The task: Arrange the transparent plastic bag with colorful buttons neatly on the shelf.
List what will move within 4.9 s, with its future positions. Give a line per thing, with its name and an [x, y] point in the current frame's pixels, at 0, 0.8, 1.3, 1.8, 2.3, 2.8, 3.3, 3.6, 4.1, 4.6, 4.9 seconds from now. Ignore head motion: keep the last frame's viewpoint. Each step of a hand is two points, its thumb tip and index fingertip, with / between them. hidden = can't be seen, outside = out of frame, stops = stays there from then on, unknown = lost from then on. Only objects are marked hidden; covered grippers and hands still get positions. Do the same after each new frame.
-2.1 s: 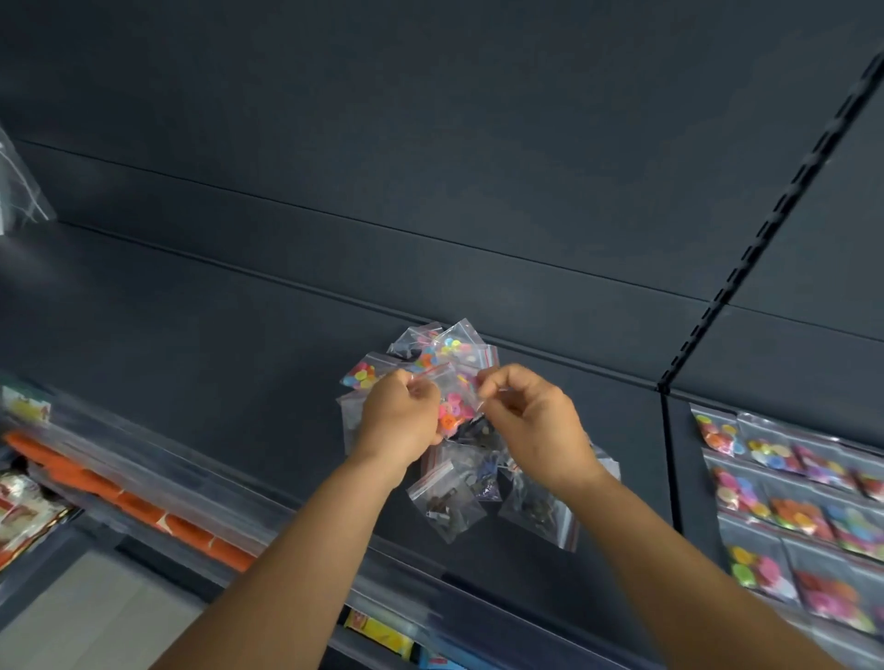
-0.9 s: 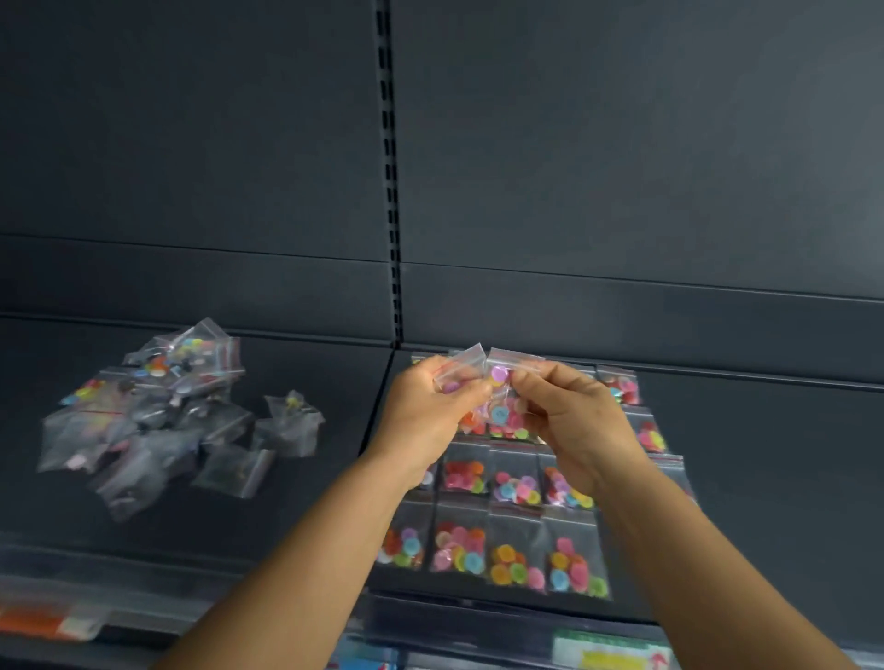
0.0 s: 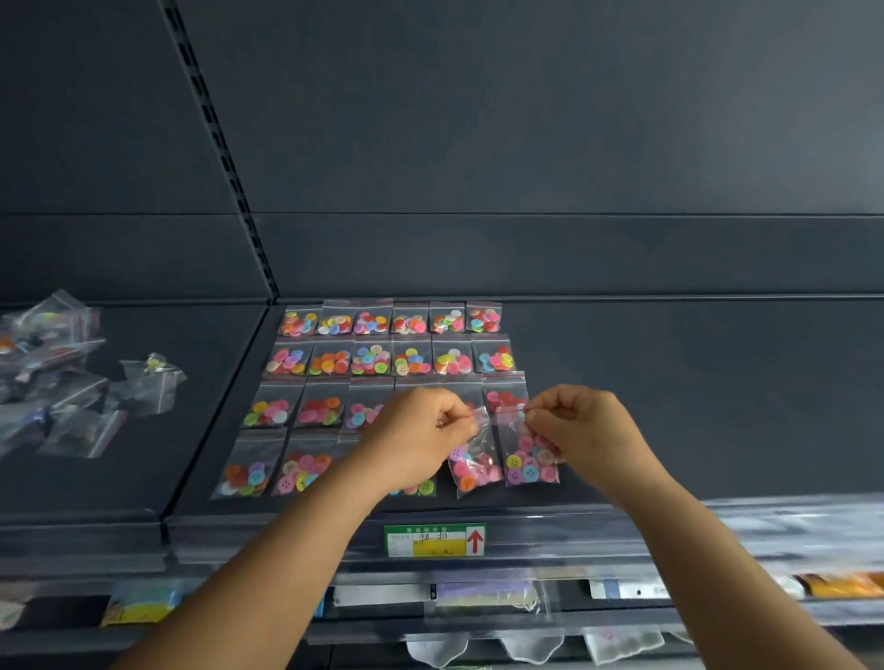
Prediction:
bag of mostly pink buttons: [474, 456] [478, 475] [474, 468] hidden hidden hidden hidden hidden hidden hidden hidden
bag of pastel pink, blue and yellow buttons: [528, 450] [517, 463] [509, 458] [518, 451] stops
small bag of orange, blue and white buttons: outside outside outside outside outside outside outside outside outside [118, 269] [222, 275]
small bag of yellow and pink buttons: [53, 318] [53, 318] [53, 318] [53, 318] [53, 318] [53, 318] [53, 318] [60, 313] [6, 292] [128, 260] [242, 266]
left hand: [480, 421]/[475, 434] [480, 459]/[482, 442] [479, 457]/[466, 428] [279, 414]/[263, 359] [41, 382]/[36, 334] outside/[9, 322] [18, 346]/[8, 333] outside outside [148, 275]/[148, 269] [255, 279]/[233, 243]
right hand: [531, 413]/[525, 421] [503, 456]/[493, 439] [479, 449]/[478, 409] [297, 426]/[292, 355] [64, 386]/[72, 333] [30, 352]/[24, 329] [65, 320]/[76, 304] [56, 316]/[81, 286] [21, 276]/[8, 291] [137, 270]/[131, 282] [255, 260]/[245, 279]

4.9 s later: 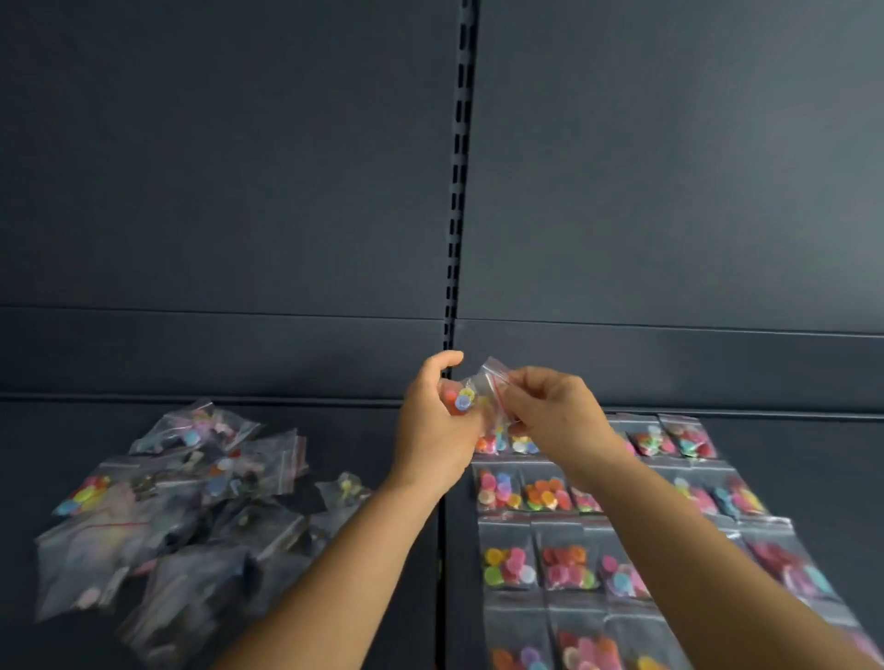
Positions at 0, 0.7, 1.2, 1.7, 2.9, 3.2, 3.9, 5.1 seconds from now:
small bag of orange, blue and white buttons: [461, 397] [766, 407] [778, 413] [764, 437] [739, 445] [735, 441] [753, 440] [733, 449]
small bag of yellow and pink buttons: [492, 390] [762, 408] [804, 432] [778, 441] [791, 422] [766, 431] [775, 440] [779, 442]
left hand: [497, 402]/[471, 360] [740, 408]/[738, 406] [744, 409]/[748, 417] [744, 420]/[733, 407] [712, 440]/[694, 415] [720, 436]/[702, 411] [743, 444]/[727, 436] [399, 517]/[383, 448]
right hand: [501, 383]/[490, 403] [751, 381]/[745, 395] [802, 406]/[794, 414] [785, 438]/[761, 425] [749, 447]/[708, 439] [760, 440]/[742, 433] [789, 442]/[770, 442] [425, 514]/[429, 439]

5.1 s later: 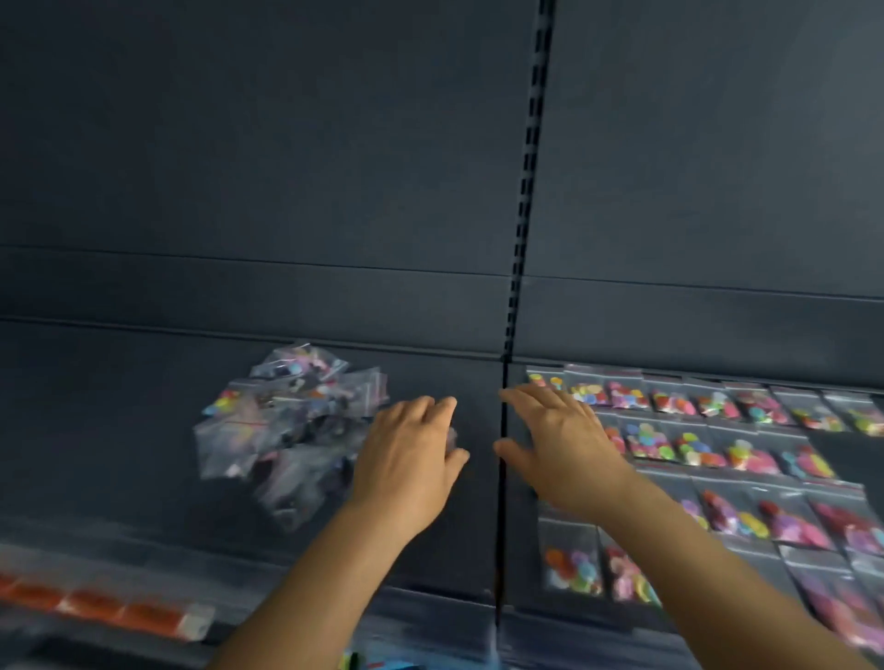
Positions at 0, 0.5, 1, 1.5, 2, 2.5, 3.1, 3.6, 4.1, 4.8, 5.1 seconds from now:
bag of yellow, red and blue buttons: [225, 402] [225, 402] [225, 402] [229, 405] [218, 397] [229, 357] [418, 373] [732, 428] outside outside outside
bag of pink, green and blue buttons: [298, 363] [298, 363] [298, 363] [286, 362] [279, 362] [262, 337] [445, 367] [784, 402] outside outside outside
left hand: [469, 433]/[456, 378] [268, 421]/[261, 382] [217, 407]/[232, 417] [227, 400]/[220, 396] [215, 393]/[207, 387] [239, 357]/[243, 350] [424, 356]/[431, 360] [719, 385]/[730, 388] outside outside outside/[879, 456]
right hand: [490, 434]/[496, 376] [321, 423]/[320, 381] [262, 418]/[272, 428] [305, 352]/[288, 355] [295, 370]/[294, 369] [263, 360]/[262, 343] [447, 346]/[437, 357] [767, 374]/[759, 387] outside outside outside

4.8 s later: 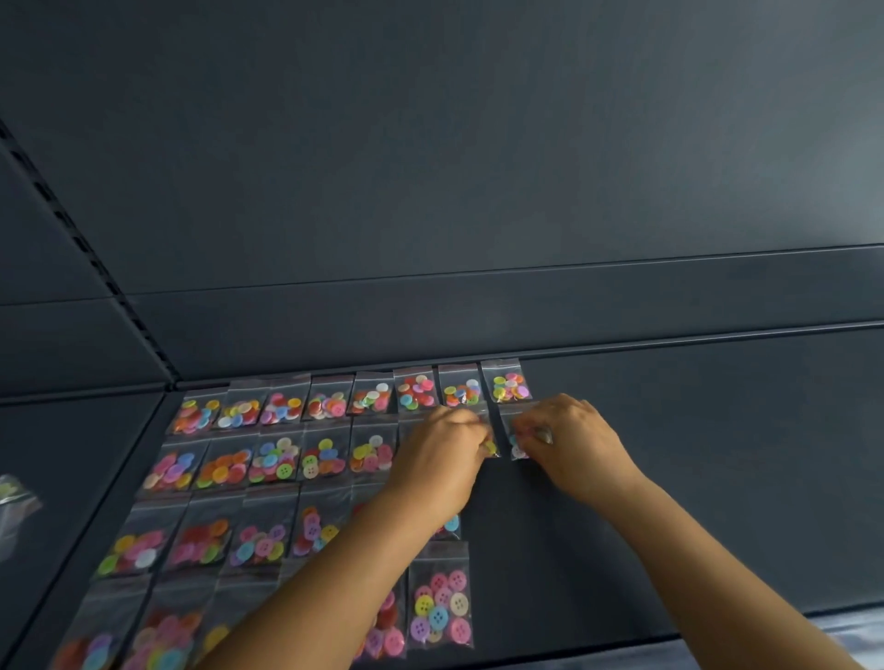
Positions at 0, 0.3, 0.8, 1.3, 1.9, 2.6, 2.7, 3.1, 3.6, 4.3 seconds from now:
left hand: [490, 434]/[495, 416] [485, 436]/[490, 426] [485, 440]/[485, 414] [262, 484]/[251, 420] outside outside outside outside outside outside
right hand: [525, 433]/[519, 437] [523, 429]/[518, 435] [503, 433]/[504, 434] [276, 477]/[285, 413] outside outside outside outside outside outside

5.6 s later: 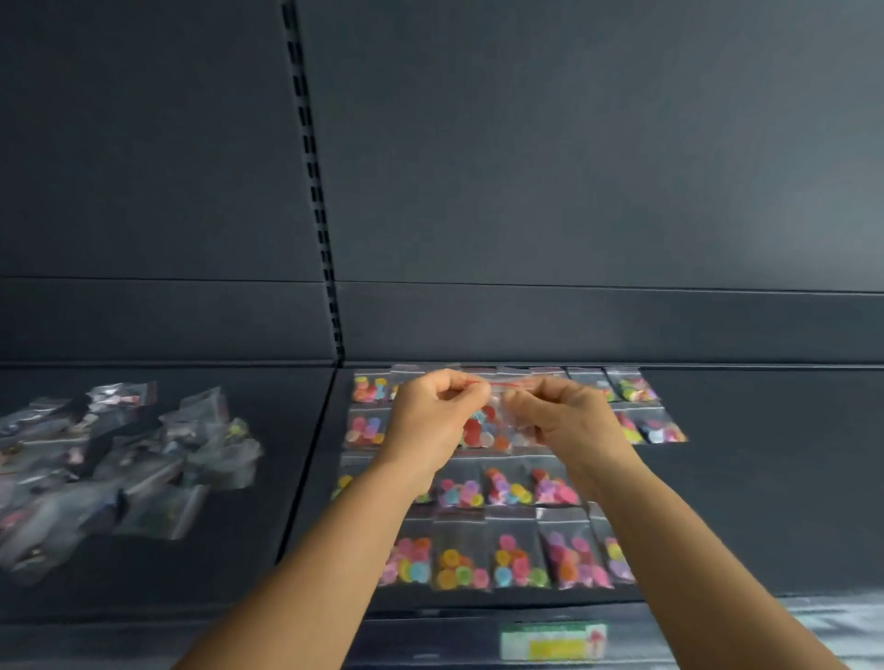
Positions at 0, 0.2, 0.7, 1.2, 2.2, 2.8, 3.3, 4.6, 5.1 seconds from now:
bag of red, orange and blue buttons: [479, 419] [578, 426] [663, 476] [662, 479] [652, 481] stops
bag of blue, orange and yellow buttons: [514, 417] [615, 428] [707, 477] [689, 470] [697, 476] stops
left hand: [485, 381]/[490, 386] [573, 390]/[579, 392] [650, 435]/[648, 430] [673, 478]/[660, 458] [500, 471]/[477, 415] [72, 532]/[70, 470] outside outside outside
right hand: [502, 390]/[505, 410] [617, 391]/[607, 409] [712, 439]/[702, 446] [700, 486]/[704, 495] [512, 475]/[500, 407] [94, 536]/[108, 460] [34, 518]/[55, 479] outside/[12, 468] outside

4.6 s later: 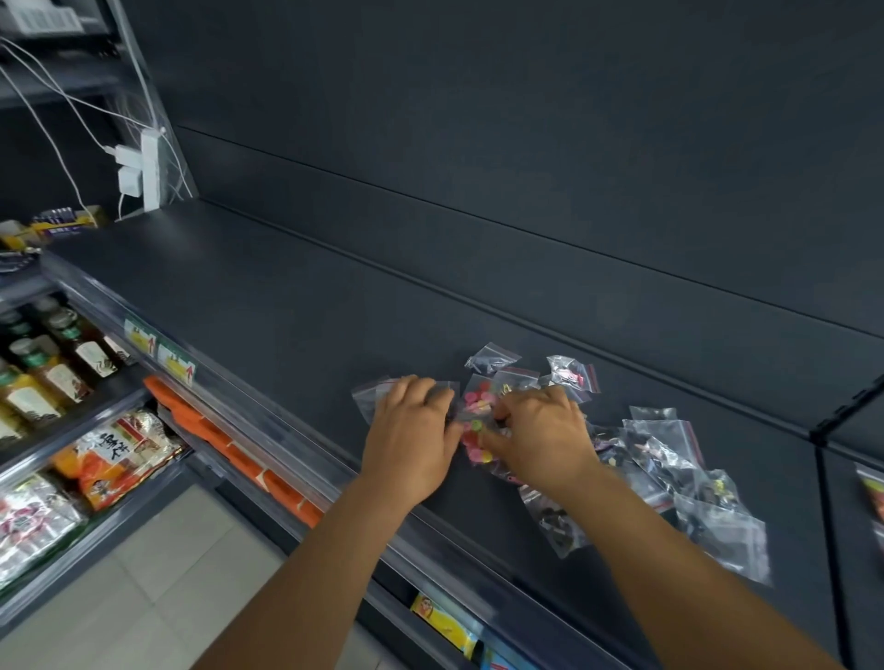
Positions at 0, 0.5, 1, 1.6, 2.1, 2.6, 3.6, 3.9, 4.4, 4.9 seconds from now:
bag of pink, yellow and green buttons: [477, 442] [434, 391] [429, 413] [495, 407] [803, 501] outside outside outside hidden hidden
bag of red, pink and green buttons: [479, 398] [471, 401] [472, 423] [537, 394] [861, 521] outside outside hidden hidden hidden
left hand: [464, 414]/[451, 377] [432, 389]/[428, 389] [426, 404]/[417, 417] [496, 396]/[499, 407] [838, 515]/[840, 507] outside outside outside outside outside
right hand: [476, 425]/[496, 414] [484, 416]/[453, 412] [473, 414]/[474, 406] [535, 407]/[557, 394] [872, 519]/[852, 517] outside outside outside outside outside

